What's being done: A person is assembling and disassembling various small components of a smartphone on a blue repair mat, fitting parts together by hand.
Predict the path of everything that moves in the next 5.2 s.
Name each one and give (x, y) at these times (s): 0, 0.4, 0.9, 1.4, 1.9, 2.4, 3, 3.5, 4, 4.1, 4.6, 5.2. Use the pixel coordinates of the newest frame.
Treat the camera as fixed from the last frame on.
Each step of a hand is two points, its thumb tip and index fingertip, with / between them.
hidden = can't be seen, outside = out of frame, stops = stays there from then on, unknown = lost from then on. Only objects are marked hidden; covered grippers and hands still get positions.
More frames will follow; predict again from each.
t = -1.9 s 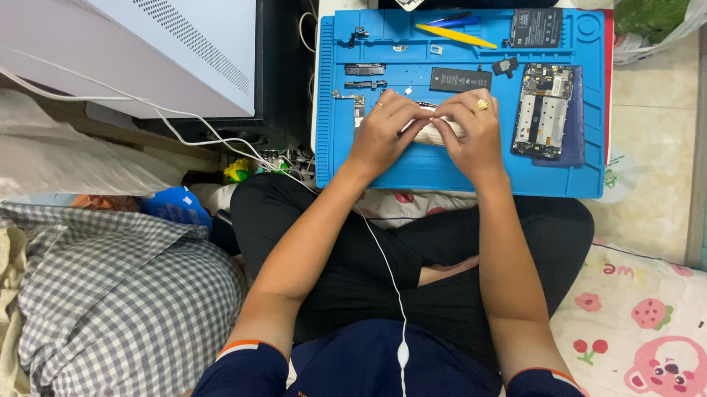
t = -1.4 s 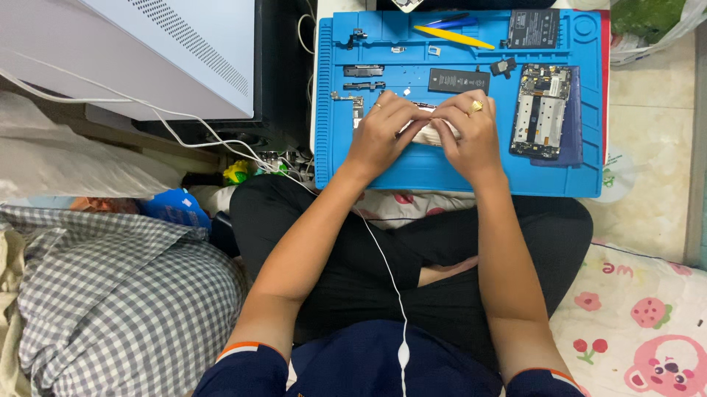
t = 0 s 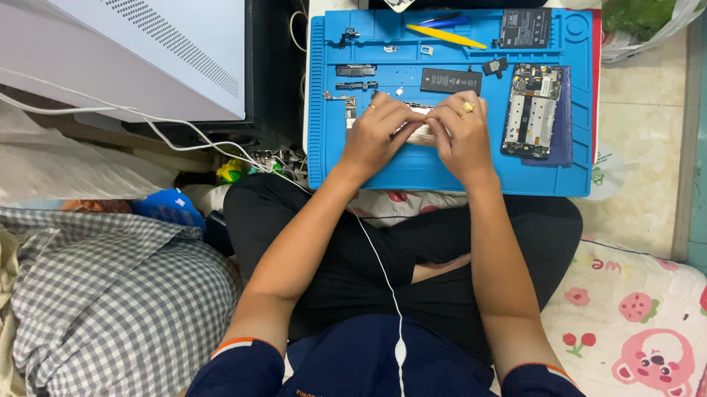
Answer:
left hand: (420, 119)/(422, 121) (421, 121)/(424, 121) (410, 121)/(414, 118) (406, 117)/(403, 122) (404, 114)/(399, 124) (408, 115)/(400, 125) (405, 122)/(403, 123) (406, 120)/(403, 119) (411, 125)/(410, 126) stops

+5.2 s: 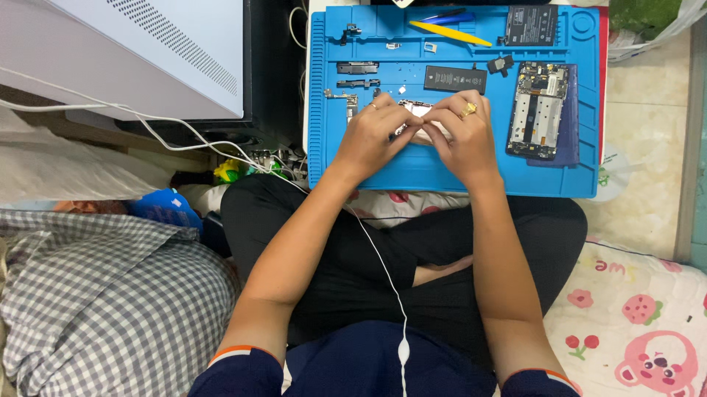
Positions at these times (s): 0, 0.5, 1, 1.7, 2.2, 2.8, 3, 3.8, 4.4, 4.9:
left hand: (413, 126)/(415, 126) (415, 126)/(416, 128) (414, 126)/(415, 127) (423, 130)/(428, 128) (422, 125)/(422, 123) (420, 121)/(416, 128) (421, 122)/(416, 127) (423, 126)/(427, 125) (405, 112)/(411, 107) (396, 100)/(400, 95)

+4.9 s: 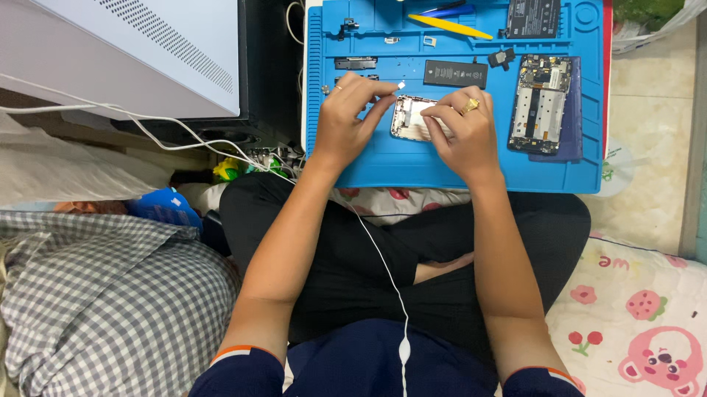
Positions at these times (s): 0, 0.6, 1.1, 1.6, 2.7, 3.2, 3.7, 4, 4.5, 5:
rose-gold phone back housing: (432, 120) (432, 121) (432, 121) (431, 124) (428, 124) (440, 120) (470, 71) (459, 58) (450, 61) hidden
left hand: (394, 95)/(397, 90) (384, 88)/(379, 88) (379, 86)/(379, 79) (374, 83)/(376, 76) (356, 78)/(353, 73) (360, 79)/(354, 79) (357, 75)/(356, 79) (359, 78)/(359, 78) (364, 80)/(364, 80) (366, 79)/(366, 80)
right hand: (425, 111)/(425, 116) (427, 112)/(427, 114) (426, 114)/(427, 115) (432, 151)/(444, 106) (430, 149)/(438, 100) (434, 146)/(453, 84) (449, 76)/(489, 46) (442, 53)/(480, 36) (437, 48)/(475, 32) unknown

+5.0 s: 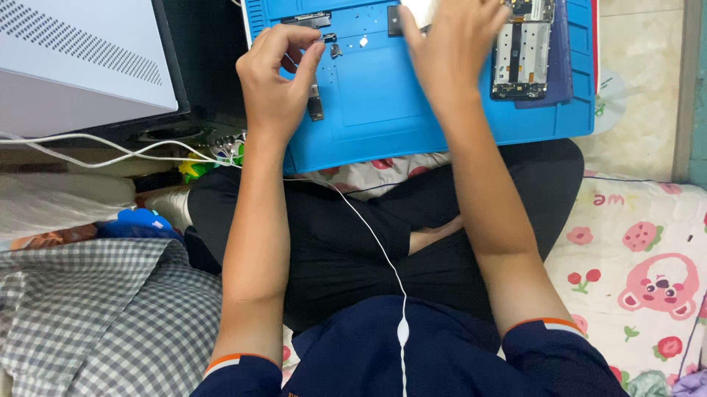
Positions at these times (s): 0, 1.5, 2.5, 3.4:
opened phone with exposed circuit board: (524, 44) (411, 80) (397, 76) (399, 77)
left hand: (320, 43)/(320, 44) (307, 31)/(303, 27) (293, 31)/(291, 36) (279, 33)/(272, 41)

